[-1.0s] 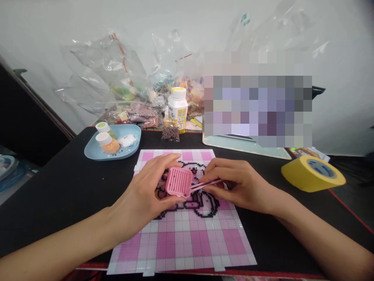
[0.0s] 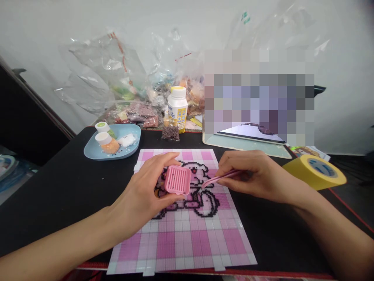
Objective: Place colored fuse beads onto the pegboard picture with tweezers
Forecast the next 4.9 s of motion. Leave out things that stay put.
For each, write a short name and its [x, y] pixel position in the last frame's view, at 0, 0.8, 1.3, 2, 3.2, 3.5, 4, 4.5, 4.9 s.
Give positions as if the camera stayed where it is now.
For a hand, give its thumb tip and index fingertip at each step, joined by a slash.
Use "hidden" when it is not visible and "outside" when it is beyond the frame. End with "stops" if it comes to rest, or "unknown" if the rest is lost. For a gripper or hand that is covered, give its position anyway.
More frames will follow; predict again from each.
pink tweezers: [220, 178] [217, 184] [216, 183] [203, 183] [213, 180] [216, 184] [217, 185] [217, 184] [208, 176]
left hand: [181, 191]/[179, 157] [181, 192]/[180, 157] [181, 192]/[180, 157] [183, 200]/[185, 160] [182, 196]/[181, 158] [182, 194]/[182, 159] [182, 195]/[181, 158] [182, 195]/[182, 158] [185, 200]/[184, 161]
right hand: [219, 184]/[217, 181] [216, 189]/[212, 189] [216, 187]/[210, 187] [204, 188]/[194, 184] [212, 184]/[209, 184] [214, 187]/[213, 188] [215, 189]/[212, 190] [215, 188]/[212, 187] [209, 179]/[199, 178]

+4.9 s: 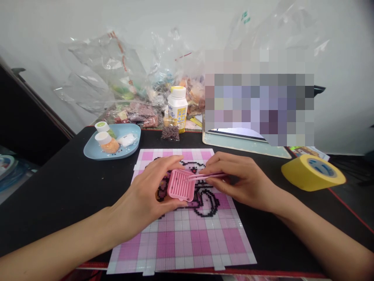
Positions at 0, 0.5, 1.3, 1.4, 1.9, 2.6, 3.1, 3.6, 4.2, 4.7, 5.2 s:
pink ridged bead tray: [182, 186] [184, 188] [177, 177] [177, 177] [177, 179] [178, 180] [180, 184] [184, 188] [184, 188] [178, 179] [178, 180]
pink tweezers: [207, 176] [204, 177] [212, 175] [215, 178] [218, 185] [218, 186] [211, 181] [207, 178] [205, 179] [213, 180] [219, 186]
left hand: [185, 200]/[184, 161] [187, 204]/[185, 162] [181, 189]/[178, 154] [180, 189]/[177, 154] [182, 189]/[179, 155] [182, 191]/[179, 155] [182, 197]/[183, 160] [187, 203]/[187, 162] [187, 203]/[187, 162] [181, 191]/[179, 155] [181, 192]/[179, 156]
right hand: [209, 179]/[199, 177] [206, 180]/[195, 176] [211, 179]/[205, 177] [213, 182]/[210, 181] [214, 189]/[214, 190] [215, 191]/[215, 191] [209, 185]/[205, 183] [205, 182]/[197, 179] [204, 183]/[195, 180] [213, 184]/[210, 182] [216, 192]/[218, 193]

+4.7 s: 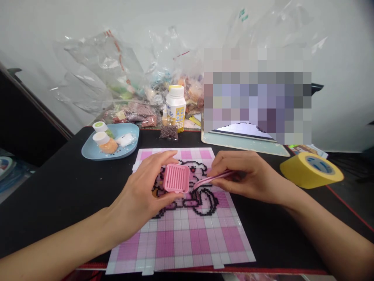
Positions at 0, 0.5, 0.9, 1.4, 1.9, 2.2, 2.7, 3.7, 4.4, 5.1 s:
pink ridged bead tray: [176, 179] [177, 180] [177, 180] [177, 180] [177, 180] [177, 180] [178, 181] [179, 183] [182, 187] [179, 182]
pink tweezers: [212, 179] [217, 185] [217, 186] [217, 185] [216, 186] [216, 186] [216, 186] [213, 181] [196, 184] [216, 181]
left hand: [180, 190]/[177, 154] [180, 191]/[177, 156] [180, 192]/[177, 156] [181, 192]/[178, 156] [181, 192]/[179, 155] [181, 192]/[179, 157] [181, 193]/[180, 157] [180, 195]/[182, 159] [187, 204]/[184, 160] [181, 196]/[180, 160]
right hand: [212, 183]/[208, 181] [215, 191]/[217, 192] [214, 191]/[215, 192] [214, 190]/[215, 192] [214, 191]/[213, 192] [214, 191]/[213, 192] [215, 191]/[214, 192] [213, 186]/[208, 186] [200, 188]/[190, 183] [216, 186]/[215, 186]

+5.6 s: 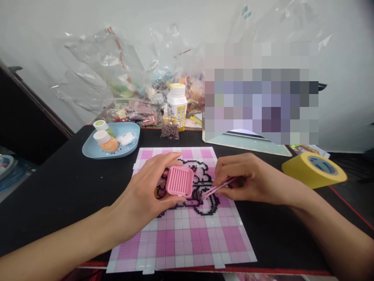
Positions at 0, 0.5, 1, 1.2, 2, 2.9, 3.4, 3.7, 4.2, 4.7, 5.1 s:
pink tweezers: [218, 187] [218, 186] [218, 187] [218, 187] [207, 186] [208, 185] [208, 184] [208, 185] [208, 185] stops
right hand: [217, 191]/[216, 193] [216, 191]/[215, 193] [216, 191]/[213, 192] [217, 192]/[215, 193] [208, 191]/[201, 188] [209, 189]/[202, 186] [210, 188]/[203, 187] [209, 189]/[202, 187] [209, 190]/[202, 187] [209, 191]/[201, 188] [206, 191]/[199, 188]

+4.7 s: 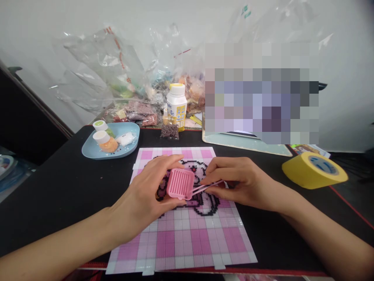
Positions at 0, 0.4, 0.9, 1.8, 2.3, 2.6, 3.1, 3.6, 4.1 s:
pink ridged bead tray: [181, 184] [181, 184] [181, 184] [180, 182] [180, 182] [180, 182] [173, 172] [154, 154] [132, 148]
pink tweezers: [207, 186] [205, 187] [210, 181] [219, 188] [219, 188] [219, 188] [221, 147] [227, 154] hidden
left hand: [182, 197]/[185, 159] [183, 198]/[185, 160] [183, 198]/[184, 160] [181, 195]/[183, 160] [182, 196]/[183, 160] [182, 197]/[183, 159] [175, 183]/[171, 145] [163, 164]/[155, 135] [143, 156]/[137, 129]
right hand: [209, 191]/[202, 189] [207, 192]/[199, 189] [212, 186]/[207, 183] [218, 191]/[212, 193] [219, 193]/[213, 195] [219, 193]/[213, 195] [223, 151]/[218, 147] [233, 158]/[228, 154] [204, 141]/[200, 146]

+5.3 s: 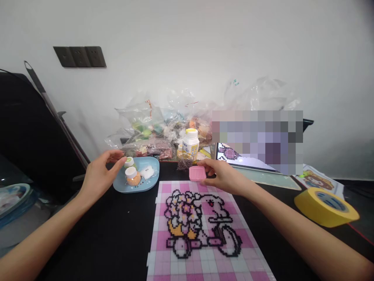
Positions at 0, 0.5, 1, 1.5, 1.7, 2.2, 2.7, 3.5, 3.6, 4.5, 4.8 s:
small jar of green beads: [130, 164] [130, 164] [116, 175] [146, 185] [151, 196] [158, 194] [175, 190] [166, 196] [170, 200] [170, 218] [175, 230]
white jar cap with green label: [129, 160] [127, 159] [119, 161] [152, 169] [155, 177] [161, 176] [200, 186] [255, 201] [260, 208] hidden hidden
left hand: [127, 157]/[124, 154] [134, 161]/[131, 159] [123, 153]/[130, 156] [155, 164]/[166, 170] [163, 176]/[171, 182] [169, 172]/[169, 191] [203, 202]/[186, 157] [176, 195]/[179, 192] [179, 200]/[182, 195] [182, 228]/[186, 210] [187, 241]/[193, 227]
right hand: [203, 181]/[196, 169] [208, 174]/[204, 166] [233, 158]/[223, 142] [238, 159]/[231, 143] [236, 162]/[228, 149] [236, 160]/[229, 148] [172, 184]/[173, 189] [246, 202]/[253, 203] [251, 210]/[266, 217] [189, 224]/[179, 228] [190, 235]/[181, 247]

